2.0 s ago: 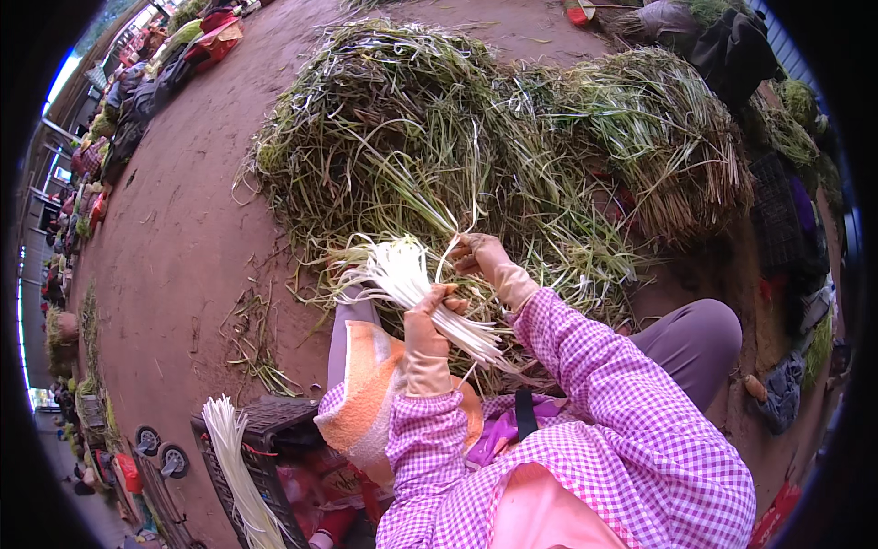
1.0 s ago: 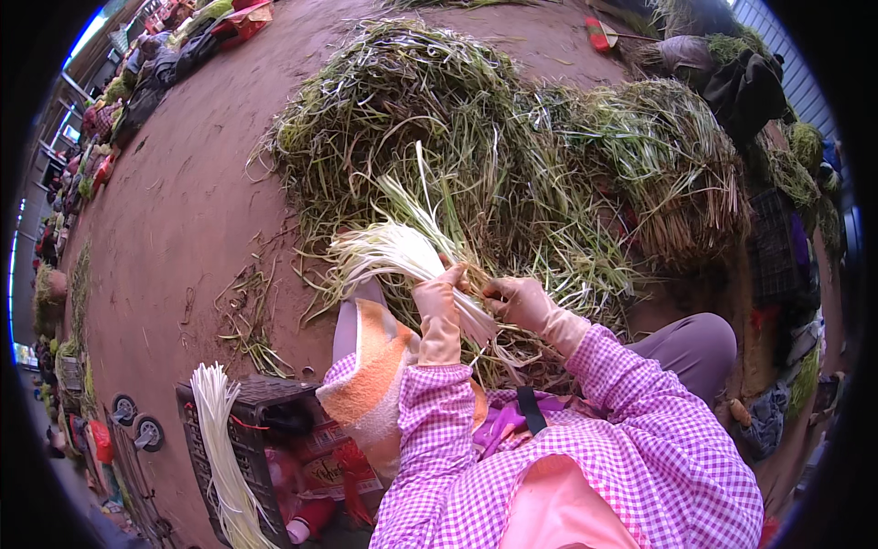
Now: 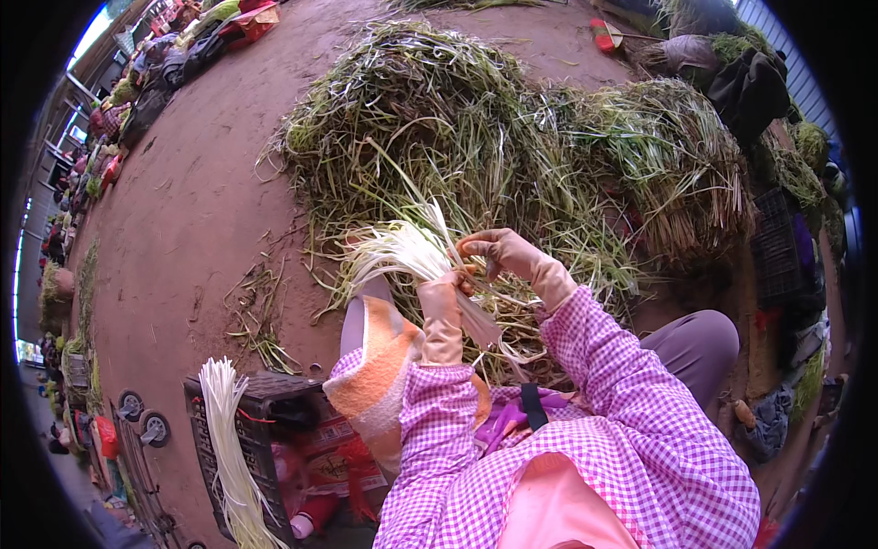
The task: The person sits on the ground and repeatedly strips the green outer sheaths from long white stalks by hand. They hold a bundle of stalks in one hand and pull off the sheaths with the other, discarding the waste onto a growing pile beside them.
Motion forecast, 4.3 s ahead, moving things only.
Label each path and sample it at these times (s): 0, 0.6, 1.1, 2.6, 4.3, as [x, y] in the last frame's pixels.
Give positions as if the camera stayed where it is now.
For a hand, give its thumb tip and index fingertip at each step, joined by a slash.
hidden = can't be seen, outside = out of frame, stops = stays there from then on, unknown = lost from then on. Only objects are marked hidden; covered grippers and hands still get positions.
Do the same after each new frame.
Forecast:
bundle of peeled white stalks: [431, 266] [440, 265] [443, 265] [404, 287] [427, 261]
bunch of green sheathed stalks: [442, 233] [482, 222] [490, 245] [471, 240] [446, 237]
left hand: [458, 269]/[467, 267] [476, 273]/[473, 274] [475, 283]/[469, 279] [412, 261]/[414, 254] [461, 259]/[462, 260]
right hand: [472, 248]/[467, 248] [479, 236]/[479, 239] [543, 154]/[536, 157] [481, 281]/[476, 280] [472, 257]/[469, 261]

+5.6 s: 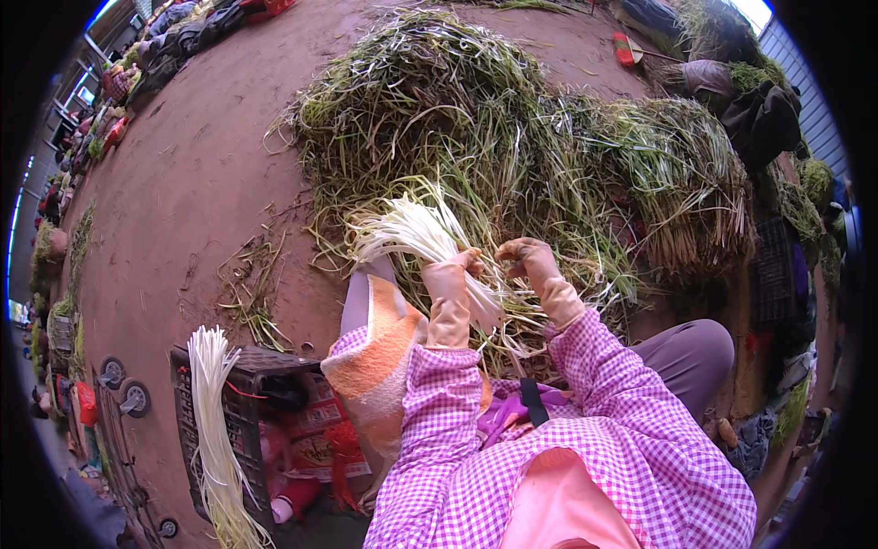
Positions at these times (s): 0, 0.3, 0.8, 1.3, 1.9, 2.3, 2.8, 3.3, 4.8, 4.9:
bundle of peeled white stalks: [434, 251] [442, 245] [446, 245] [463, 240] [416, 241] [416, 257] [432, 255] [399, 267] [410, 265] [416, 262]
bunch of green sheathed stalks: [453, 228] [465, 224] [482, 244] [496, 251] [495, 265] [447, 234] [460, 230] [448, 269] hidden hidden
left hand: [474, 248]/[475, 250] [480, 250]/[483, 251] [474, 247]/[482, 246] [480, 256]/[486, 256] [448, 240]/[441, 235] [438, 243]/[439, 238] [460, 252]/[463, 243] [387, 241]/[396, 237] [430, 243]/[428, 234] [443, 242]/[438, 235]
right hand: [504, 240]/[499, 244] [483, 233]/[477, 240] [562, 252]/[562, 250] [507, 277]/[490, 281] [567, 273]/[568, 276] [549, 257]/[547, 233] [486, 278]/[482, 275] [563, 246]/[563, 243] [505, 250]/[498, 253] [505, 260]/[499, 265]

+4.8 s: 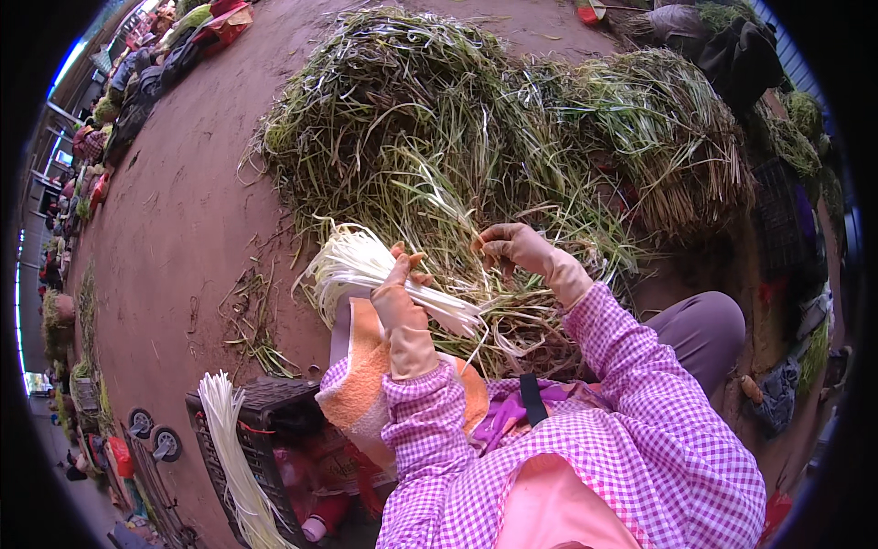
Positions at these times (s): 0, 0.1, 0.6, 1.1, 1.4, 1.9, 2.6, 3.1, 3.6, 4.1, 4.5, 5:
bundle of peeled white stalks: [387, 281] [392, 277] [408, 264] [403, 270] [412, 264] [421, 262] [394, 278] [386, 278] [380, 281] [391, 279] stops
bunch of green sheathed stalks: [450, 213] [451, 220] [436, 244] [445, 255] [436, 248] [455, 233] [477, 254] [460, 240] hidden hidden hidden hidden
bunch of green sheathed stalks: hidden hidden hidden hidden hidden hidden hidden hidden hidden [463, 178] [466, 180] [439, 133]
left hand: [402, 256]/[401, 247] [415, 252]/[410, 245] [447, 258]/[451, 261] [429, 249]/[427, 241] [439, 266]/[446, 258] [450, 253]/[454, 255] [408, 252]/[413, 249] [396, 253]/[397, 242] [372, 257]/[375, 248] [389, 262]/[374, 248] [405, 261]/[389, 251] [413, 258]/[403, 245]
right hand: [484, 247]/[478, 250] [486, 257]/[481, 263] [466, 271]/[465, 273] [579, 234]/[586, 223] [457, 272]/[452, 283] [462, 259]/[467, 262] [619, 259]/[623, 259] [511, 257]/[504, 258] [505, 243]/[501, 239] [431, 293]/[412, 295] [450, 238]/[469, 244] [460, 192]/[458, 194]

